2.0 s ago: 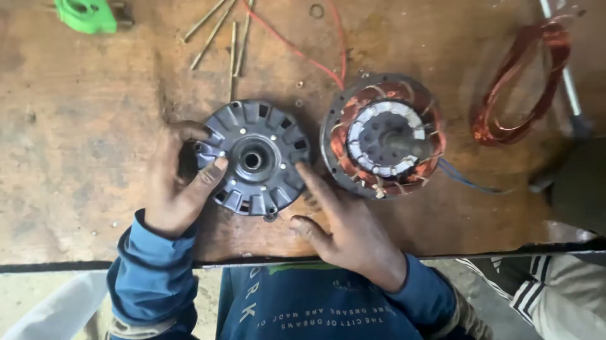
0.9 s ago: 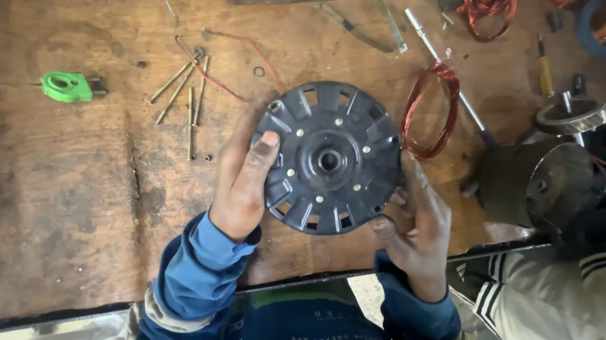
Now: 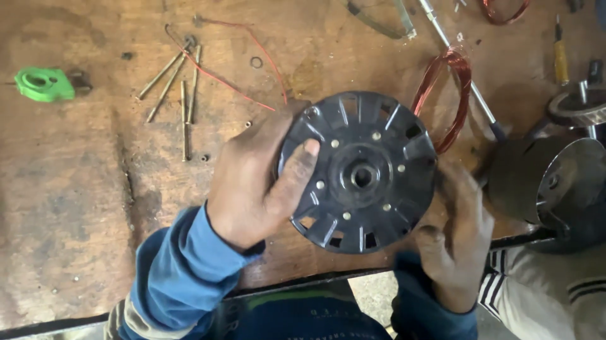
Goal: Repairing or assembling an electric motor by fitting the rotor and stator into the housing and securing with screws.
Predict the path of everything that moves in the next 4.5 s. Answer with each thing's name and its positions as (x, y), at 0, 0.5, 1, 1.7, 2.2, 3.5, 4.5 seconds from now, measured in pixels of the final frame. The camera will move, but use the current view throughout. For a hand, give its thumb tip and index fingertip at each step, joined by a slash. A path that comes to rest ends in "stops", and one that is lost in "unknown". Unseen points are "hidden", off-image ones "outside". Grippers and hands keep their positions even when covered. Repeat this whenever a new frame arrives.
black slotted motor end cover: (359, 174) (354, 174) (355, 177) (340, 173) (345, 180) (347, 198) (375, 213)
left hand: (315, 144)/(311, 110) (312, 145)/(307, 100) (314, 141)/(314, 103) (305, 144)/(301, 112) (309, 151)/(308, 125) (311, 160)/(321, 130) (357, 258)/(315, 170)
right hand: (424, 230)/(449, 160) (390, 186)/(427, 123) (395, 189)/(425, 134) (382, 179)/(401, 127) (391, 166)/(392, 128) (370, 165)/(376, 126) (410, 203)/(427, 146)

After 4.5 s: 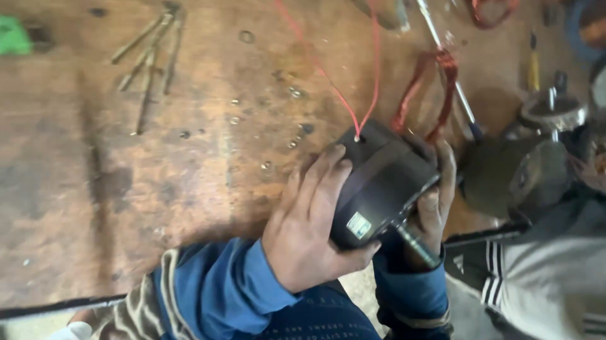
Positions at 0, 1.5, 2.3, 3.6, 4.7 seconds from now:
black slotted motor end cover: (390, 203) (351, 285) (377, 264) (349, 231) hidden
motor body with stator, rotor and red leads: (369, 161) (334, 225) (340, 218) (337, 192) (347, 230)
left hand: (370, 246)/(342, 158) (317, 256)/(302, 218) (323, 286)/(298, 203) (340, 272)/(316, 157) (354, 293)/(348, 277)
right hand: (425, 195)/(436, 140) (384, 263)/(371, 178) (353, 260)/(358, 212) (360, 267)/(338, 161) (443, 191)/(382, 213)

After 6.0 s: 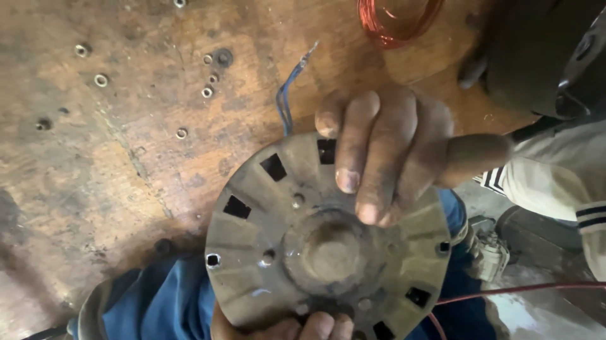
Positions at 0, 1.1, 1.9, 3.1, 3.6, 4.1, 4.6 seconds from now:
black slotted motor end cover: hidden (276, 104) (292, 161) (274, 113) (274, 113) (307, 111) (309, 128)
motor body with stator, rotor and red leads: (329, 246) (227, 25) (262, 93) (227, 28) (227, 28) (271, 27) (278, 49)
long brass bolt: outside outside outside hidden (359, 152) (380, 139) (385, 153)
left hand: (337, 266)/(338, 261) (125, 117)/(126, 88) (214, 292)/(99, 95) (140, 312)/(121, 318) (277, 226)/(188, 160) (317, 181)/outside (301, 181)/(207, 25)
right hand: (522, 144)/(391, 223) outside (396, 182)/outside (389, 199)/(363, 149) (361, 191)/(358, 156) (399, 169)/(410, 139) (405, 176)/(411, 149)

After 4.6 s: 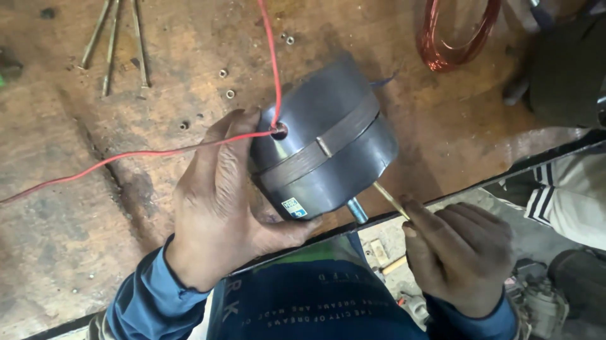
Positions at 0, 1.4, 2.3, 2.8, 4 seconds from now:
black slotted motor end cover: (336, 178) (338, 193) (352, 196) (353, 201) (309, 164)
motor body with stator, rotor and red leads: (314, 118) (309, 134) (328, 138) (326, 140) (282, 105)
long brass bolt: (390, 199) (382, 193) (372, 195) hidden (395, 122)
left hand: (313, 213)/(255, 111) (319, 204)/(240, 112) (310, 218)/(245, 122) (316, 219)/(238, 125) (327, 195)/(255, 118)
right hand: (405, 218)/(408, 195) (393, 206)/(395, 183) (381, 261)/(379, 223) (413, 267)/(411, 226) (410, 165)/(425, 123)

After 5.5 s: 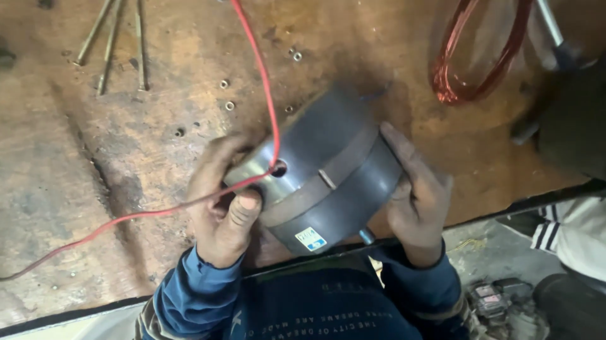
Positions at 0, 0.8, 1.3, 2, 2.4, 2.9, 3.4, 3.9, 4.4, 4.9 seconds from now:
black slotted motor end cover: (343, 206) (272, 177) (246, 209) (209, 236) (144, 239) (123, 205) (80, 193) (107, 182) (209, 210) (231, 206)
motor body with stator, rotor and red leads: (308, 151) (231, 104) (210, 126) (248, 167) (221, 210) (211, 198) (183, 193) (200, 192) (286, 252) (305, 236)
left hand: (258, 201)/(257, 149) (235, 248)/(142, 107) (168, 299)/(118, 123) (143, 263)/(146, 162) (101, 231)/(117, 144) (88, 163)/(118, 137) (102, 276)/(41, 197) (125, 260)/(100, 192) (256, 300)/(209, 244) (263, 308)/(229, 289)
right hand: (397, 175)/(395, 135) (329, 158)/(336, 96) (326, 208)/(330, 85) (299, 289)/(331, 159) (282, 275)/(279, 213) (273, 236)/(263, 151) (223, 230)/(204, 116) (235, 203)/(209, 124) (284, 222)/(253, 151) (291, 186)/(265, 119)

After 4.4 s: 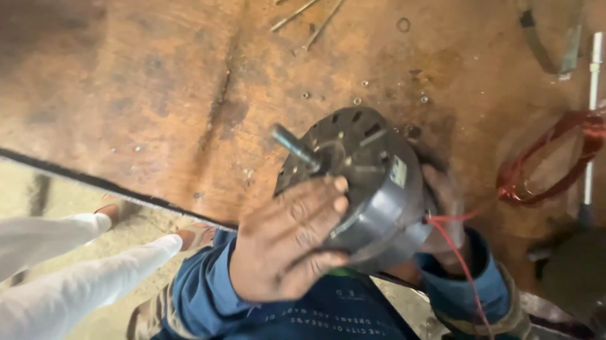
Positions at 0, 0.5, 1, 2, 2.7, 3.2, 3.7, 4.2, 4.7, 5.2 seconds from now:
black slotted motor end cover: (341, 172) (350, 179) (337, 159) (358, 173) (346, 170) (350, 167) (368, 158) (344, 109) (346, 98) (333, 98)
motor body with stator, rotor and red leads: (393, 236) (415, 231) (397, 219) (414, 239) (406, 234) (410, 233) (414, 224) (381, 160) (380, 146) (377, 137)
long brass bolt: (388, 168) (388, 168) (388, 168) (388, 168) (388, 168) (388, 168) (388, 168) (388, 168) (388, 168) (410, 148)
left hand: (346, 262)/(342, 197) (364, 269)/(348, 239) (366, 231)/(347, 191) (361, 262)/(379, 213) (384, 244)/(379, 200) (384, 236)/(375, 188) (404, 286)/(393, 185) (386, 207)/(344, 120) (375, 197)/(330, 115) (377, 191)/(315, 101)
right hand: (378, 215)/(410, 147) (394, 191)/(400, 130) (429, 178)/(406, 138) (435, 193)/(425, 158) (433, 198)/(415, 165) (427, 204)/(423, 167) (430, 201)/(440, 141) (377, 186)/(418, 117) (428, 176)/(423, 152) (388, 206)/(391, 188)

